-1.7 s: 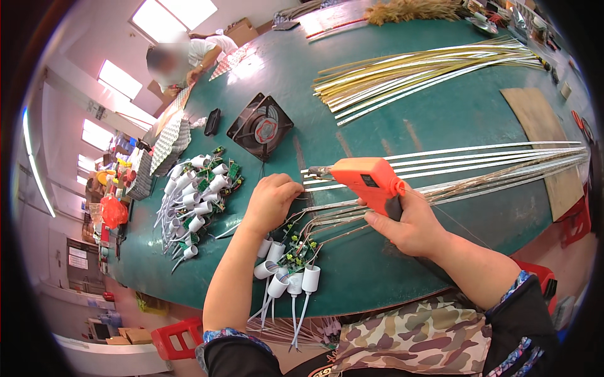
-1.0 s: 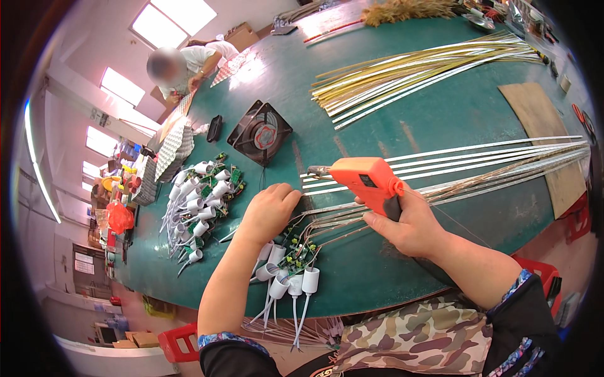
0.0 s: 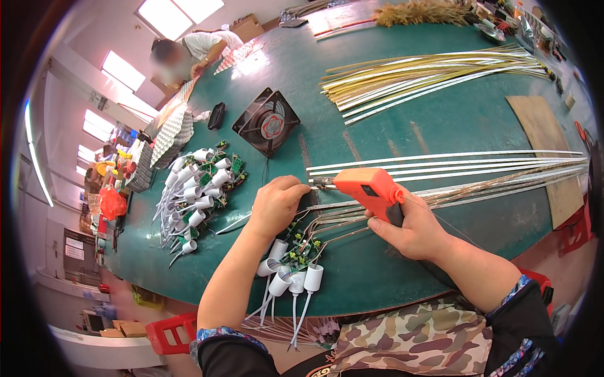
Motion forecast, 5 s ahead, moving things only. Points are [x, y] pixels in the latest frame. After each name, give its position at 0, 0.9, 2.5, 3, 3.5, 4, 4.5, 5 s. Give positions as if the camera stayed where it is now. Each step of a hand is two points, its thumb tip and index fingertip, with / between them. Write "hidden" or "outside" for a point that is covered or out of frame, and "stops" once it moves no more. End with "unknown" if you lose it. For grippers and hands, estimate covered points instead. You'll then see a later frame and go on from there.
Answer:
orange soldering gun: [373, 190] [377, 185] [433, 148] [423, 152] [417, 156] [403, 166] [409, 161] [387, 176]
white cap with cable and circuit board: [257, 215] [258, 216] [265, 243] stops
white cap with cable and circuit board: hidden hidden hidden [184, 231] [183, 255] [273, 244] [239, 226] [359, 234]
white cap with cable and circuit board: hidden hidden [196, 218] [196, 218] [200, 219] [309, 217] [315, 197] [318, 196]
left hand: [301, 193]/[306, 189] [301, 193]/[306, 190] [230, 248]/[223, 232] [200, 233]/[188, 226] [186, 240]/[183, 229] [255, 224]/[257, 205] [223, 205]/[230, 186] [358, 216]/[354, 202]
right hand: [373, 224]/[373, 198] [376, 221]/[375, 186] [423, 190]/[421, 149] [414, 193]/[411, 157] [409, 195]/[406, 162] [394, 202]/[388, 179] [395, 205]/[393, 176] [374, 226]/[379, 168]

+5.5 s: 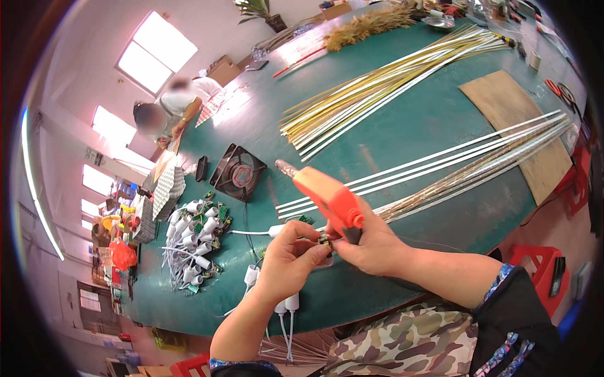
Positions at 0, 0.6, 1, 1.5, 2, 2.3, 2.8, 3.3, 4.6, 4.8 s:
orange soldering gun: [333, 199] [342, 191] [355, 181] [348, 183] [350, 184] [332, 195] [346, 177] [349, 178] [336, 193] [330, 196]
white cap with cable and circuit board: [323, 256] [310, 254] [315, 250] [316, 247] [320, 246] [312, 252] [303, 269] [312, 270] [255, 245] [254, 244]
white cap with cable and circuit board: [277, 231] [282, 229] [206, 221] [214, 225] stops
left hand: [324, 249]/[318, 238] [300, 230]/[293, 214] [209, 227]/[206, 210] [192, 254]/[180, 241] [338, 257]/[318, 227] [328, 253]/[326, 239] [317, 231]/[315, 231] [327, 234]/[323, 235] [279, 221]/[278, 222] [279, 219]/[277, 220]
right hand: [335, 243]/[329, 192] [336, 247]/[334, 227] [344, 240]/[339, 209] [339, 236]/[339, 216] [339, 235]/[340, 206] [339, 236]/[329, 190] [334, 224]/[338, 198] [336, 222]/[341, 204] [333, 232]/[332, 202] [327, 231]/[329, 204]

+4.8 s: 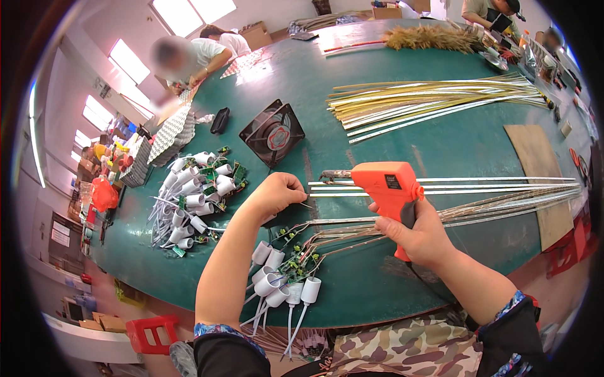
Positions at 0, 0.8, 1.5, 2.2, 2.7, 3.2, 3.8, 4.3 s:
orange soldering gun: [389, 187] [366, 202] [373, 198] [375, 196] [376, 196] [368, 196] [363, 199] [374, 192]
right hand: [379, 223]/[381, 195] [362, 233]/[364, 202] [367, 232]/[371, 202] [371, 229]/[373, 193] [370, 229]/[373, 191] [364, 227]/[367, 196] [361, 229]/[367, 198] [370, 224]/[373, 194]

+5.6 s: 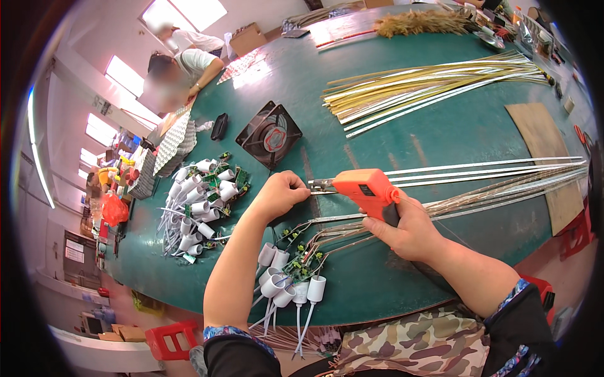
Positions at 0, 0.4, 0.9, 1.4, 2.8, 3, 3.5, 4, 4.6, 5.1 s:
orange soldering gun: [368, 190] [371, 188] [376, 185] [381, 180] [435, 144] [431, 147] [427, 149] [392, 181] [404, 171] [405, 167]
white cap with cable and circuit board: hidden hidden hidden hidden hidden hidden [196, 246] [304, 242] [370, 233] [371, 236]
left hand: [307, 193]/[300, 194] [308, 195]/[301, 196] [307, 195]/[301, 195] [306, 194]/[299, 195] [211, 242]/[207, 227] [205, 243]/[205, 227] [210, 253]/[209, 244] [314, 238]/[289, 232] [368, 227]/[365, 205] [363, 221]/[361, 212]

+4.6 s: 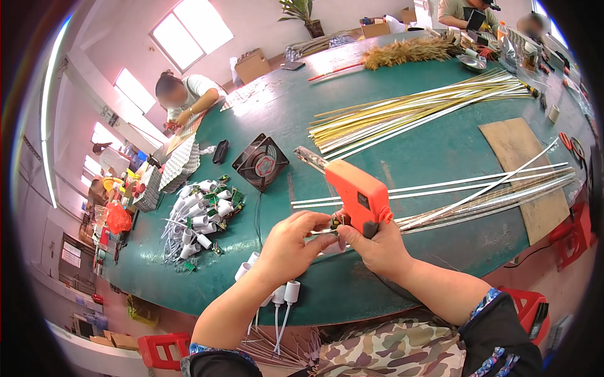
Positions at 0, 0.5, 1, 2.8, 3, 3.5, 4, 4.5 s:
orange soldering gun: [361, 192] [362, 189] [360, 191] [364, 186] [351, 195] [346, 193] [337, 206] [336, 208]
white cap with cable and circuit board: [333, 243] [334, 246] [332, 254] [256, 241] [258, 240] hidden hidden hidden
left hand: [332, 238]/[329, 221] [327, 233]/[328, 226] [324, 225]/[328, 208] [285, 217]/[283, 219] [285, 211]/[284, 215] [288, 209]/[287, 211] stops
right hand: [341, 230]/[347, 206] [342, 225]/[348, 205] [341, 228]/[347, 202] [346, 223]/[348, 217] [340, 230]/[341, 216] [338, 224]/[340, 203] [333, 232]/[337, 215] [333, 235]/[338, 217]

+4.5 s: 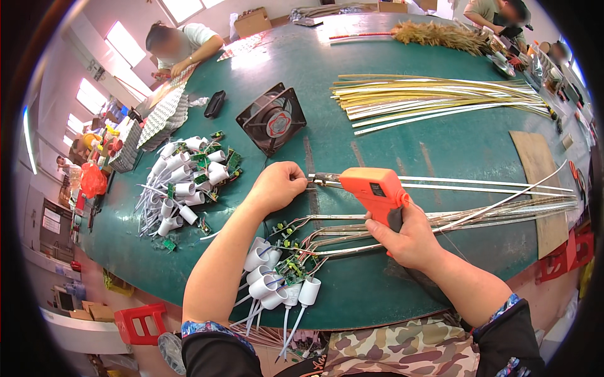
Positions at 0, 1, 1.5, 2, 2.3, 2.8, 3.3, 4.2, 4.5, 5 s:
white cap with cable and circuit board: hidden hidden [270, 197] [255, 202] [255, 202] hidden hidden [252, 222] [250, 224] [248, 227]
left hand: [304, 182]/[299, 184] [304, 182]/[299, 183] [300, 190]/[301, 181] [300, 186]/[298, 181] [296, 179]/[293, 177] [301, 182]/[302, 178] [301, 184]/[302, 180] [296, 200]/[309, 194] [297, 199]/[300, 195] [298, 197]/[302, 195]

